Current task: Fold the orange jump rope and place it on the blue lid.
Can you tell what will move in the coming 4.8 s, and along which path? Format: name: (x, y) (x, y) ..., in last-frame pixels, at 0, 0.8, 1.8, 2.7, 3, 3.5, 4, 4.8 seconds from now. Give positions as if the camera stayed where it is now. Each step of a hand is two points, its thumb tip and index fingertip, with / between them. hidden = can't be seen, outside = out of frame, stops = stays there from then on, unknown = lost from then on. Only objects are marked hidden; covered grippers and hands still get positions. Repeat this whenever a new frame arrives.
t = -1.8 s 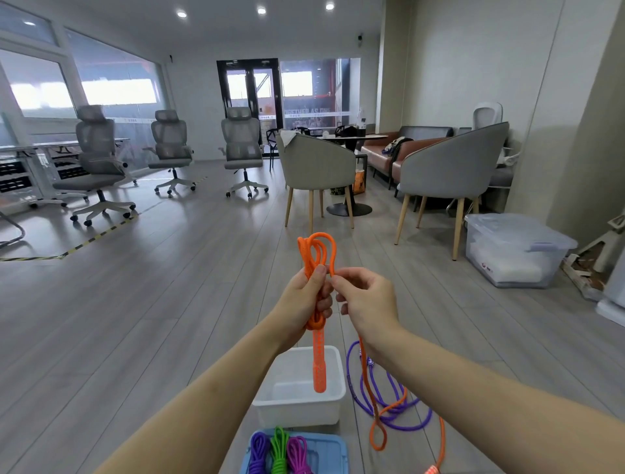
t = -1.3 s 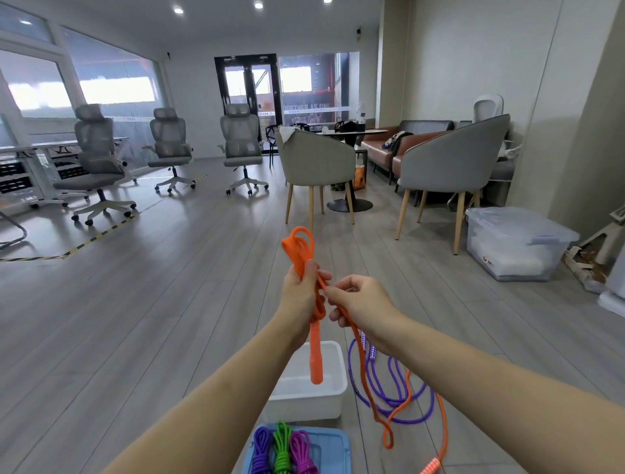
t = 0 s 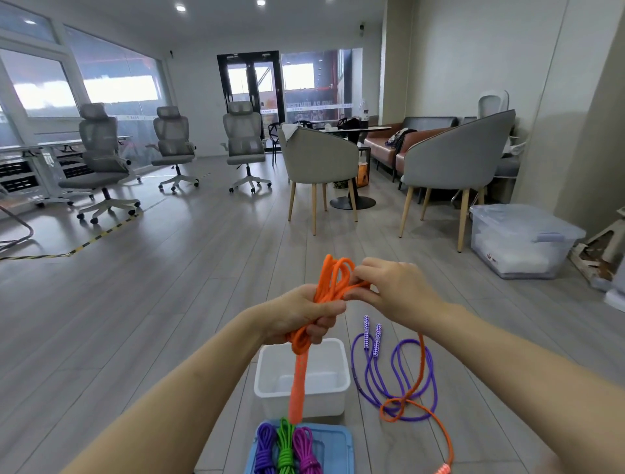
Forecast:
orange jump rope: (327, 291) (320, 281) (252, 258) (316, 280) (349, 349) (324, 307) (369, 368) (348, 309)
left hand: (345, 307)/(340, 311) (338, 283)/(344, 282) (256, 233)/(262, 244) (344, 294)/(338, 297) (345, 381)/(355, 354) (338, 327)/(334, 300) (376, 392)/(371, 363) (366, 337)/(354, 289)
right hand: (344, 288)/(355, 283) (351, 267)/(354, 267) (322, 315)/(314, 334) (342, 286)/(346, 299) (363, 319)/(376, 331) (348, 316)/(348, 333) (369, 349)/(387, 354) (355, 304)/(355, 318)

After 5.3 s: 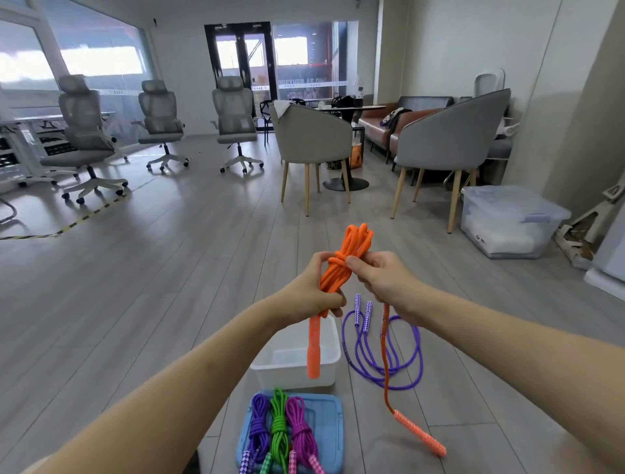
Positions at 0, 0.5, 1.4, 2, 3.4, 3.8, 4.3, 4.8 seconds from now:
orange jump rope: (338, 266) (346, 249) (341, 234) (351, 307) (348, 247) (353, 314) (338, 259) (343, 247)
left hand: (343, 302)/(342, 257) (342, 270)/(335, 249) (328, 241)/(334, 244) (344, 310)/(338, 310) (339, 248)/(343, 255) (347, 306)/(340, 313) (328, 261)/(328, 267) (336, 249)/(345, 261)
right hand: (349, 256)/(340, 262) (357, 242)/(357, 258) (362, 261)/(353, 280) (347, 292)/(353, 303) (357, 284)/(364, 302) (350, 290)/(359, 303) (350, 268)/(351, 280) (349, 258)/(346, 269)

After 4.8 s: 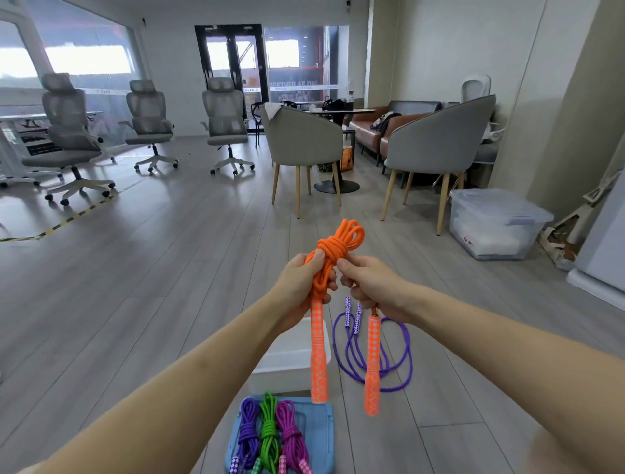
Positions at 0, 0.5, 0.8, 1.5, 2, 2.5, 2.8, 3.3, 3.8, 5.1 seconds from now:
orange jump rope: (332, 249) (348, 246) (344, 248) (345, 251) (345, 254) (343, 251) (348, 252) (347, 262) (346, 257) (330, 254)
left hand: (325, 251)/(334, 263) (332, 257)/(341, 261) (337, 269)/(337, 266) (350, 278)/(351, 275) (345, 275)/(351, 276) (337, 279)/(339, 283) (342, 283)/(353, 278) (343, 290)/(346, 290) (341, 287)/(352, 281) (323, 277)/(335, 274)
right hand: (338, 260)/(335, 271) (360, 252)/(348, 255) (357, 253)/(343, 251) (356, 255)/(347, 252) (348, 276)/(347, 257) (354, 269)/(345, 254) (343, 276)/(344, 248) (354, 285)/(350, 261) (350, 278)/(350, 259) (340, 274)/(334, 254)

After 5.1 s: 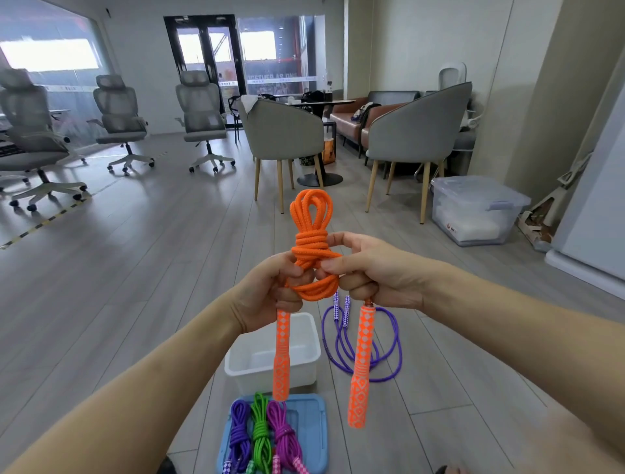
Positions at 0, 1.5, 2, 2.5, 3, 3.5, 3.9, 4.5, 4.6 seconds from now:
orange jump rope: (311, 248) (315, 248) (299, 231) (292, 228) (295, 226) (288, 224) (289, 227) (285, 219) (287, 220)
left hand: (304, 273)/(317, 270) (315, 232)/(331, 254) (293, 211)/(298, 246) (282, 207)/(293, 242) (292, 211)/(305, 235) (301, 218)/(306, 227) (319, 232)/(315, 234) (308, 216)/(304, 230) (309, 219)/(306, 231)
right hand: (323, 269)/(315, 248) (329, 240)/(323, 249) (325, 294)/(318, 292) (343, 264)/(348, 275) (317, 251)/(314, 249) (308, 254)/(307, 249) (311, 261)/(298, 250) (302, 246)/(304, 237) (305, 253)/(301, 245)

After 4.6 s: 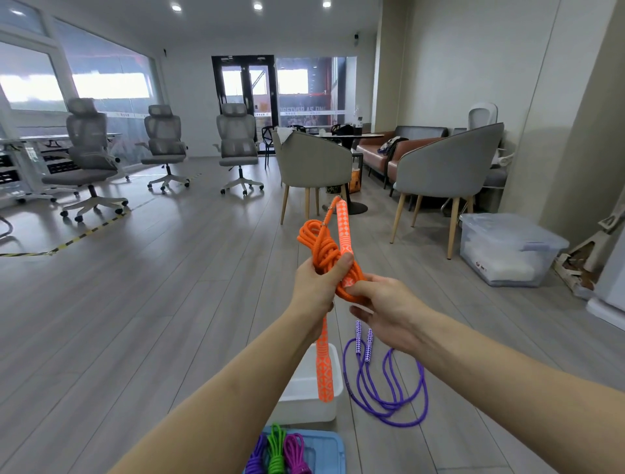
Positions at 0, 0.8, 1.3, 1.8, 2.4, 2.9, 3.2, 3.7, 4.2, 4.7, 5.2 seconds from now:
left hand: (349, 254)/(344, 264) (356, 249)/(350, 270) (351, 244)/(345, 267) (351, 247)/(342, 269) (347, 244)/(340, 264) (355, 249)/(347, 271) (341, 252)/(339, 271) (338, 257)/(338, 276) (342, 251)/(341, 276) (356, 255)/(351, 279) (339, 252)/(329, 253)
right hand: (343, 286)/(339, 278) (350, 278)/(348, 292) (345, 280)/(341, 279) (343, 290)/(339, 279) (350, 277)/(347, 264) (339, 287)/(364, 280) (342, 293)/(356, 277) (340, 297)/(345, 270) (338, 298)/(336, 277) (345, 299)/(352, 292) (342, 320)/(353, 304)

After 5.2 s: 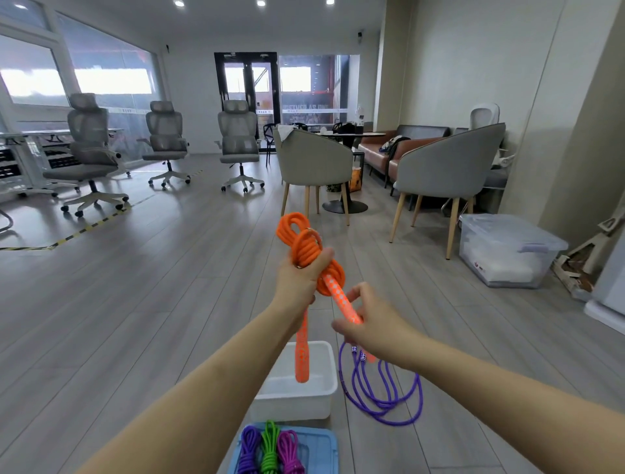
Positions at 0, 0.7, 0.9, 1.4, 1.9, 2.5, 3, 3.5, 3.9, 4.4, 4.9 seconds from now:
orange jump rope: (310, 250) (324, 245) (313, 250) (345, 273) (363, 291) (372, 301) (382, 307) (358, 304) (353, 343) (332, 412) (322, 455)
left hand: (332, 250)/(323, 251) (342, 246)/(334, 241) (328, 248)/(322, 245) (349, 266)/(354, 266) (372, 283)/(378, 277) (378, 287)/(387, 279) (380, 292)/(390, 297) (360, 327)/(350, 319) (336, 379)/(336, 363) (323, 456)/(323, 452) outside
right hand: (335, 318)/(346, 303) (338, 305)/(337, 313) (337, 330)/(341, 334) (364, 273)/(357, 271) (368, 248)/(362, 265) (369, 243)/(374, 269) (376, 242)/(377, 268) (364, 290)/(354, 299) (358, 337)/(348, 333) (338, 402)/(327, 409) outside/(326, 458)

